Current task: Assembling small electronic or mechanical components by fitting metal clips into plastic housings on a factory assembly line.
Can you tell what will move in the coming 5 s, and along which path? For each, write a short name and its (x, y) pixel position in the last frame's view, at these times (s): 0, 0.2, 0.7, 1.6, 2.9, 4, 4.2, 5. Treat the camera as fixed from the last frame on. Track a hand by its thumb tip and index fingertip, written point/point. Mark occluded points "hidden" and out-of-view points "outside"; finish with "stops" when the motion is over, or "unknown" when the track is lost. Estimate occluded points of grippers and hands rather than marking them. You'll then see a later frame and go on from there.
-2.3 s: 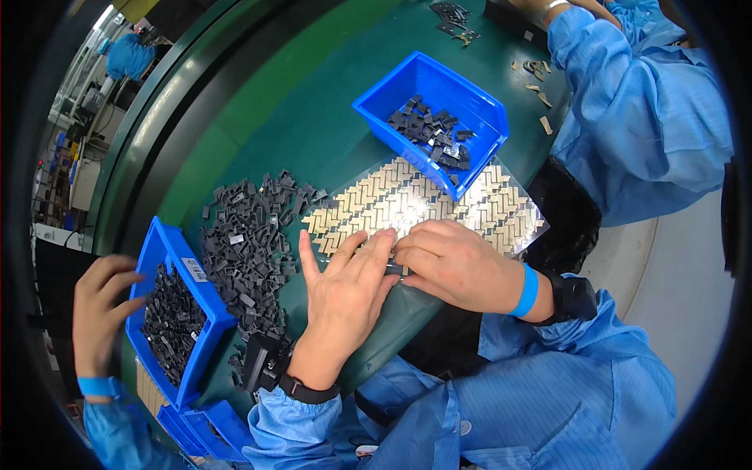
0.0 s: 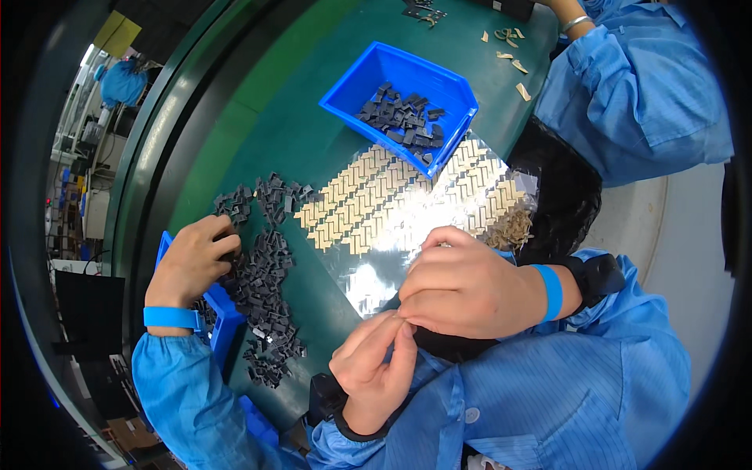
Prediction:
small flexible adhesive strip with tan backing: hidden (419, 320) (422, 327) (429, 346) (388, 335) (410, 335) (414, 329) (392, 339)
left hand: (405, 327)/(402, 315) (418, 332)/(418, 321) (425, 342)/(426, 329) (423, 356)/(434, 347) (386, 347)/(385, 335) (414, 345)/(408, 336) (415, 342)/(410, 330) (392, 353)/(391, 344)
right hand: (419, 325)/(423, 316) (435, 312)/(439, 304) (441, 338)/(434, 326) (466, 303)/(464, 304) (410, 345)/(405, 337) (423, 345)/(418, 336) (435, 335)/(431, 330) (515, 285)/(515, 287)

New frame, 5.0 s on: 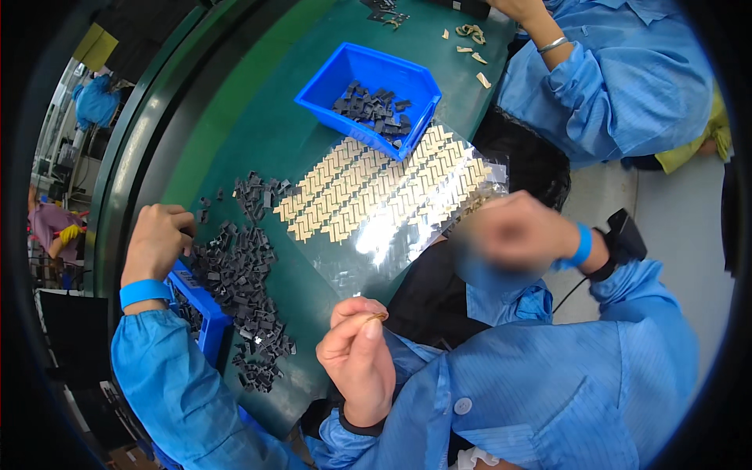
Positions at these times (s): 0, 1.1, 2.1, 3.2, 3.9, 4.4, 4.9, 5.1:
small flexible adhesive strip with tan backing: (380, 316) (425, 320) (430, 241) (380, 313) (372, 313) (374, 315) stops
small black plastic housing: hidden hidden (264, 263) (373, 326) (366, 329) (370, 330) stops
left hand: (381, 330)/(379, 321) (410, 336)/(406, 323) (251, 271)/(249, 264) (375, 348)/(359, 323) (379, 341)/(362, 318) (382, 341)/(366, 318) (374, 342)/(368, 324) (373, 343)/(366, 324)
right hand: (493, 254)/(493, 256) (441, 316)/(447, 307) (440, 256)/(443, 251) (395, 331)/(392, 317) (385, 327)/(393, 322) (387, 331)/(397, 323) stops

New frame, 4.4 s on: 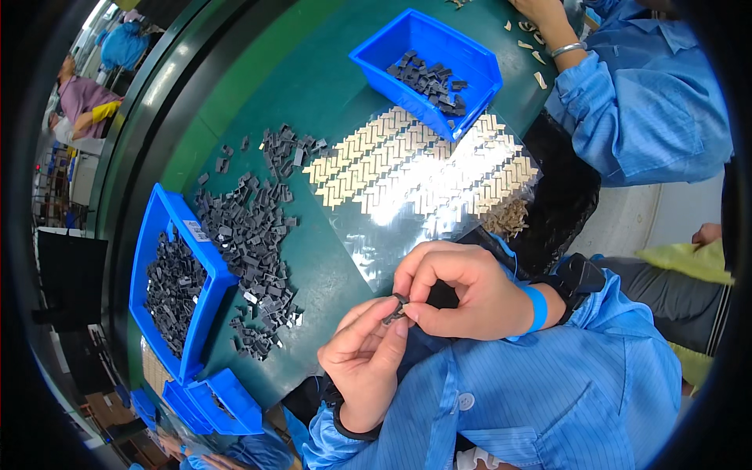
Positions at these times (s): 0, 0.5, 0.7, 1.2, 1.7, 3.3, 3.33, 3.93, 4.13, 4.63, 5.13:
small flexible adhesive strip with tan backing: (401, 300) (403, 303) (401, 306) (400, 316) hidden hidden hidden hidden hidden hidden hidden
small flexible adhesive strip with tan backing: hidden hidden hidden hidden hidden (453, 212) (453, 212) (460, 219) (457, 214) (465, 204) (439, 274)
left hand: (403, 328)/(391, 302) (396, 329)/(393, 308) (394, 329)/(391, 308) (401, 337)/(383, 300) (415, 337)/(396, 294) (451, 308)/(450, 276) (488, 307)/(484, 278) (454, 235)/(464, 221) (453, 235)/(465, 222) (456, 256)/(475, 246) (428, 289)/(444, 272)
right hand: (413, 319)/(424, 312) (413, 323)/(426, 313) (412, 323)/(425, 314) (422, 330)/(414, 320) (413, 334)/(418, 327) (478, 233)/(481, 220) (473, 233)/(477, 221) (472, 233)/(471, 216) (467, 228)/(468, 215) (476, 210)/(476, 199) (461, 294)/(454, 271)

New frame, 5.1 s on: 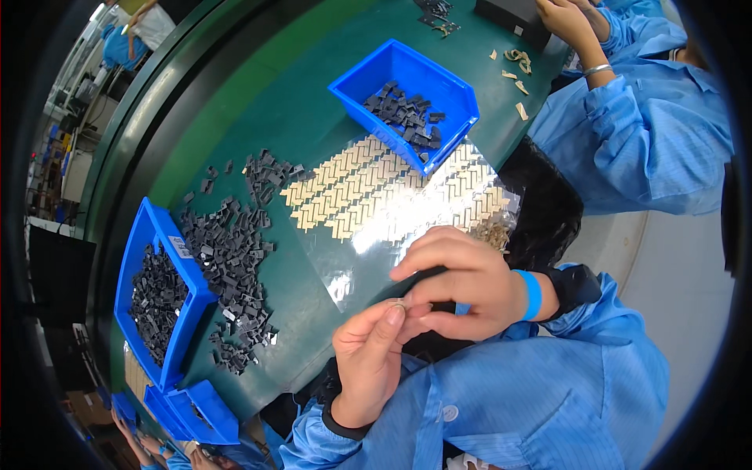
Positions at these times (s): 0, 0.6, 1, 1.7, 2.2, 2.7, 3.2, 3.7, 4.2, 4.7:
small flexible adhesive strip with tan backing: (403, 303) (377, 325) (378, 324) (373, 326) (357, 325) (350, 325) (384, 351) (377, 334) (379, 295) (389, 268)
left hand: (391, 317)/(409, 300) (377, 336)/(381, 324) (374, 338)/(379, 328) (373, 337)/(387, 329) (357, 339)/(350, 325) (339, 340)/(348, 326) (371, 366)/(388, 368) (369, 345)/(367, 333) (280, 256)/(275, 241) (243, 271)/(248, 245)
right hand: (423, 323)/(414, 302) (391, 335)/(392, 322) (402, 300)/(404, 295) (389, 334)/(385, 324) (374, 336)/(367, 327) (416, 312)/(417, 311) (440, 329)/(435, 322) (383, 329)/(387, 326) (394, 297)/(395, 295) (401, 277)/(402, 266)

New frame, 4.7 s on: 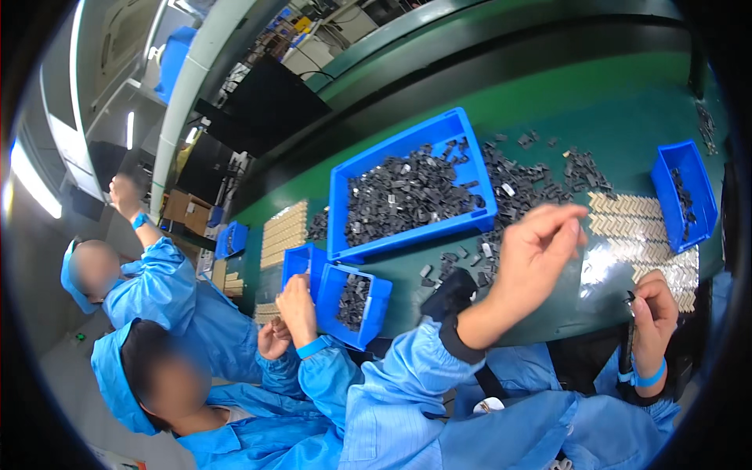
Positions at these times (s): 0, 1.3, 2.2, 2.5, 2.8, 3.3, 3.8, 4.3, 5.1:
small flexible adhesive strip with tan backing: (631, 298) (621, 330) (597, 315) (596, 309) (600, 309) (597, 313) (598, 313) (597, 314) (594, 329)
small black plastic housing: hidden (606, 327) (592, 321) (592, 318) (596, 320) (593, 322) (593, 319) (589, 330) (593, 331)
left hand: (576, 229)/(584, 214) (594, 334)/(612, 311) (578, 340)/(586, 310) (580, 337)/(589, 307) unknown
right hand: (636, 309)/(639, 303) (599, 350)/(628, 321) (606, 329)/(608, 328) (602, 326)/(605, 324) (602, 325)/(606, 324) (600, 328)/(605, 326) (598, 329)/(605, 324) (603, 341)/(598, 335) (604, 331)/(598, 341)

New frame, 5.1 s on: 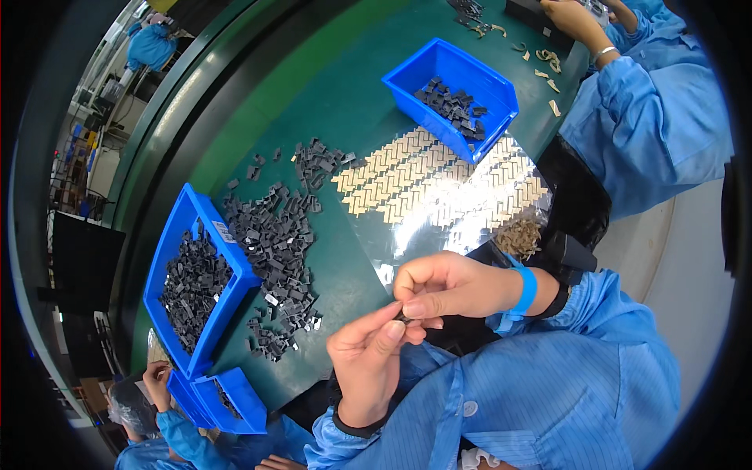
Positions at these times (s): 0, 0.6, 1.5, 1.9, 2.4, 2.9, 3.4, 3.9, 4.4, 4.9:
small flexible adhesive strip with tan backing: (402, 316) (185, 338) hidden hidden hidden hidden hidden hidden hidden hidden
small black plastic housing: (403, 318) (185, 340) hidden hidden hidden hidden hidden hidden hidden hidden
small flexible adhesive strip with tan backing: hidden hidden (441, 220) (437, 216) (455, 238) (445, 332) (432, 308) (420, 287) (426, 301) (420, 304)
left hand: (397, 333)/(397, 303) (186, 363)/(177, 343) (436, 243)/(436, 200) (436, 240)/(436, 201) (427, 258)/(426, 240) (433, 348)/(447, 334) (434, 315)/(442, 299) (413, 307)/(426, 299) (420, 315)/(437, 310) (412, 310)/(417, 297)
right hand: (408, 317)/(420, 321) (483, 288)/(500, 268) (455, 243)/(446, 216) (453, 230)/(452, 217) (472, 256)/(473, 246) (466, 340)/(462, 332) (449, 311)/(444, 297) (545, 232)/(544, 230) (444, 312)/(435, 296) (439, 304)/(432, 292)

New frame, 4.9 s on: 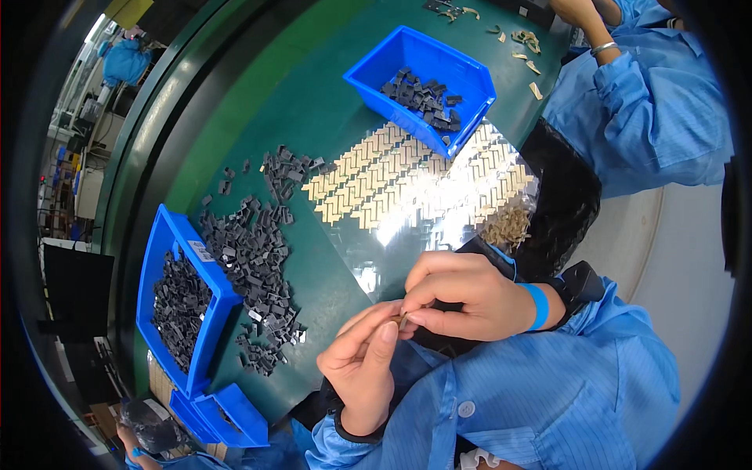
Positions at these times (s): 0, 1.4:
small flexible adhesive strip with tan backing: (401, 320) (415, 340)
left hand: (391, 327)/(396, 313) (405, 358)/(413, 360)
right hand: (420, 321)/(410, 309) (439, 333)/(435, 326)

